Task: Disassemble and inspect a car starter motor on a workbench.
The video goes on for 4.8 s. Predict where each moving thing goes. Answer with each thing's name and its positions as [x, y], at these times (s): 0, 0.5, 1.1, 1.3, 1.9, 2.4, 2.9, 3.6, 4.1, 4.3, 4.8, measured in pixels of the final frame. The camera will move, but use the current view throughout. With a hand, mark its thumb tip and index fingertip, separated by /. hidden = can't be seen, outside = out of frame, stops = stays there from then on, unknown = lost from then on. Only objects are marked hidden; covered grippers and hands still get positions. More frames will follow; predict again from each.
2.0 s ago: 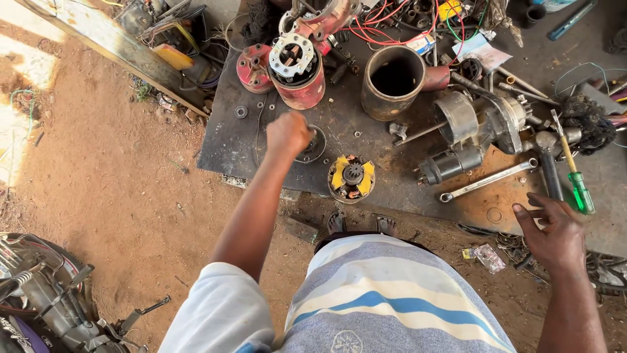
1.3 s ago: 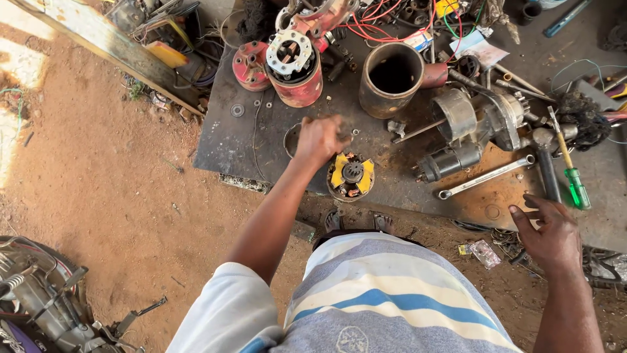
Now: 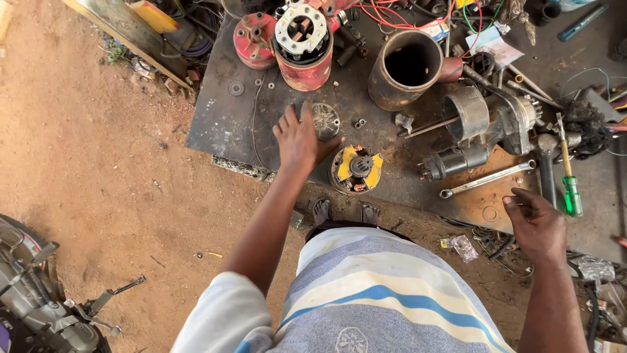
round metal end cap: [323, 121] [305, 114] [264, 134] [271, 139] [293, 155] [300, 129] stops
grey starter drive housing with solenoid: [483, 127] [483, 127] [473, 126] [475, 124] [509, 129] [510, 96] [476, 89] [515, 82] [495, 97] [495, 100] [499, 103]
left hand: [338, 138]/[309, 105] [265, 112]/[310, 93] [245, 141]/[285, 111] [268, 133]/[286, 121] [333, 128]/[305, 109] [363, 130]/[350, 115] [310, 148]/[299, 138] [524, 110]/[526, 16] [498, 124]/[500, 59] [495, 124]/[498, 62] [498, 127]/[500, 65]
right hand: [505, 200]/[513, 191] [525, 202]/[531, 194] [453, 139]/[474, 139] [478, 135]/[472, 134] [536, 137]/[493, 138] [523, 138]/[501, 106] [483, 128]/[505, 96] [482, 115]/[499, 87] [553, 105]/[551, 79] [529, 107]/[537, 73] [559, 116]/[538, 93]

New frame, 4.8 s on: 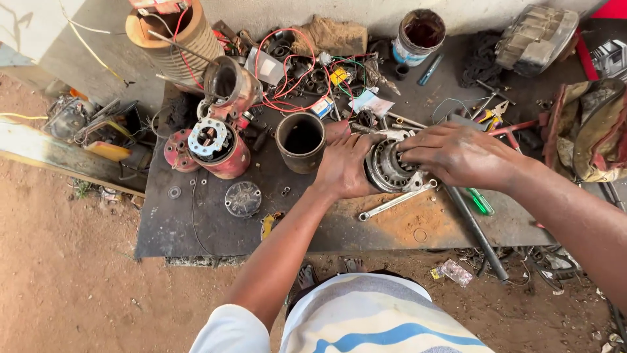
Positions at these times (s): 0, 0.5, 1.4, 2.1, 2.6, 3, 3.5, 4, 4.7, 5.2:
grey starter drive housing with solenoid: [390, 163] [391, 151] [391, 160] [402, 138] [397, 130] [394, 123] [390, 115] [346, 101] [343, 99] [344, 92]
left hand: [390, 182]/[379, 135] [390, 178]/[373, 126] [392, 179]/[381, 130] [390, 153]/[375, 119] unknown
right hand: [425, 171]/[404, 155] [425, 152]/[413, 131] [419, 172]/[395, 151] [507, 7]/outside [498, 11]/[486, 6] [496, 14]/[476, 4] [522, 19]/outside [427, 106]/[437, 54] [352, 135]/[353, 93] [351, 144]/[354, 107]

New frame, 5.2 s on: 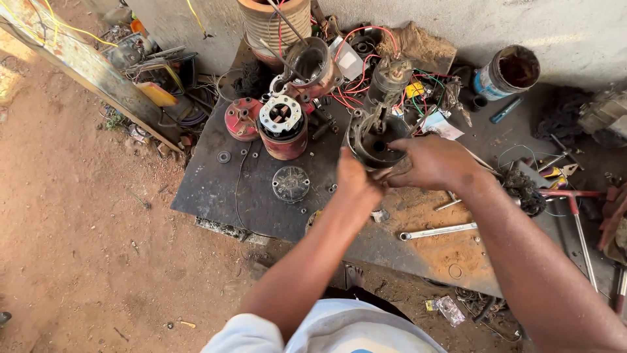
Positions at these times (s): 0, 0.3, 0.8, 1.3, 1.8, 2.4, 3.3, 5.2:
grey starter drive housing with solenoid: [379, 126] [367, 131] [379, 117] stops
left hand: [344, 149]/[369, 144] [269, 139]/[297, 143] [251, 150]/[269, 147] [209, 169]/[203, 168] [219, 177]/[201, 174] [219, 180]/[204, 181] [219, 187]/[205, 192] unknown
right hand: [389, 185]/[393, 145] [367, 191]/[370, 146] [380, 179]/[394, 154] [383, 182]/[390, 145] [394, 165]/[392, 142] [373, 157]/[398, 142] [411, 120]/[421, 115] [519, 63]/[503, 58]

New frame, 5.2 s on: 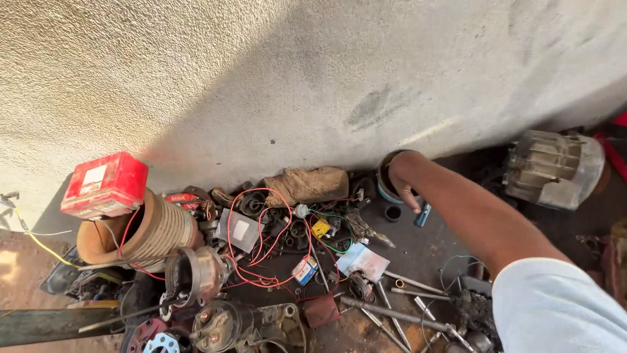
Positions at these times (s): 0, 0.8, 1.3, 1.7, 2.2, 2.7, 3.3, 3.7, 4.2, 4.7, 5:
right hand: [427, 202]/[418, 185] [426, 189]/[410, 152] outside/[297, 296] [256, 350]/[289, 281] [299, 334]/[312, 289] [284, 323]/[283, 288] [244, 347]/[265, 317] [265, 343]/[288, 310] [295, 317]/[315, 290] [271, 331]/[288, 282] [263, 344]/[278, 284]

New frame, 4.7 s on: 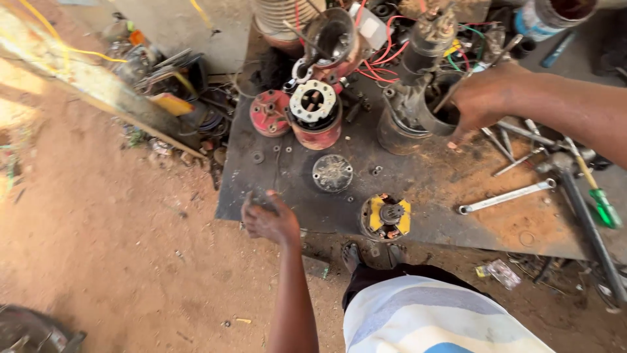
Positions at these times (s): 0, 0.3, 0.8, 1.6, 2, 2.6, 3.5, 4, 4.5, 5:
round metal end cap: [332, 174] [333, 174] [371, 177] [448, 202] [480, 197] [308, 247] [379, 228] [417, 193] [339, 142] [326, 166]
black greasy rag: [620, 165] [620, 165] [620, 165] [620, 165] [620, 165] [620, 165] [520, 181] [427, 197] [476, 159] [585, 189]
left hand: [275, 191]/[254, 193] [356, 185]/[316, 150] [339, 172]/[383, 132] [412, 221]/[472, 143] [418, 176]/[513, 148] [302, 254]/[311, 205] [335, 217]/[378, 169] [398, 139]/[418, 135] [317, 129]/[335, 112] [306, 146]/[303, 150]
right hand: [453, 149]/[463, 113] [457, 152]/[464, 108] [561, 228]/[565, 226] [572, 219]/[572, 212] [615, 233]/[587, 197] [598, 240]/[606, 229] unknown

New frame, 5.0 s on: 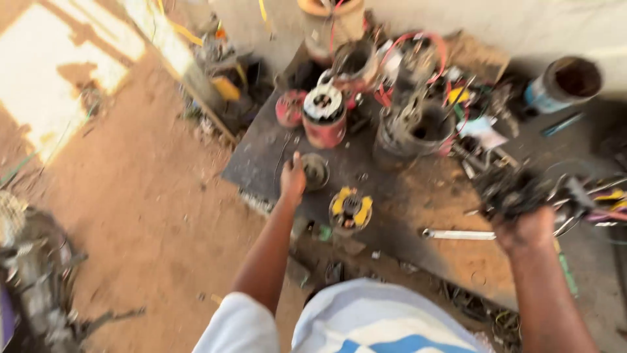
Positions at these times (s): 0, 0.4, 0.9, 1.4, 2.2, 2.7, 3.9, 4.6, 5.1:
black greasy rag: [511, 190] [447, 206] [393, 125] [433, 202] [424, 144] [425, 157] [377, 211] [392, 225] [383, 198]
left hand: [297, 154]/[296, 161] [418, 204]/[427, 172] [392, 122]/[382, 102] [408, 206]/[411, 189] [391, 125]/[433, 136] [429, 152]/[427, 129] [361, 232]/[342, 178] [339, 184]/[331, 201] [322, 197]/[346, 202]
right hand: [537, 179]/[513, 170] [485, 167]/[446, 181] [434, 166]/[413, 166] [421, 241]/[438, 222] [412, 191]/[413, 143] [445, 152]/[402, 157] [376, 194]/[376, 190] [382, 213]/[381, 206] [370, 212]/[362, 203]

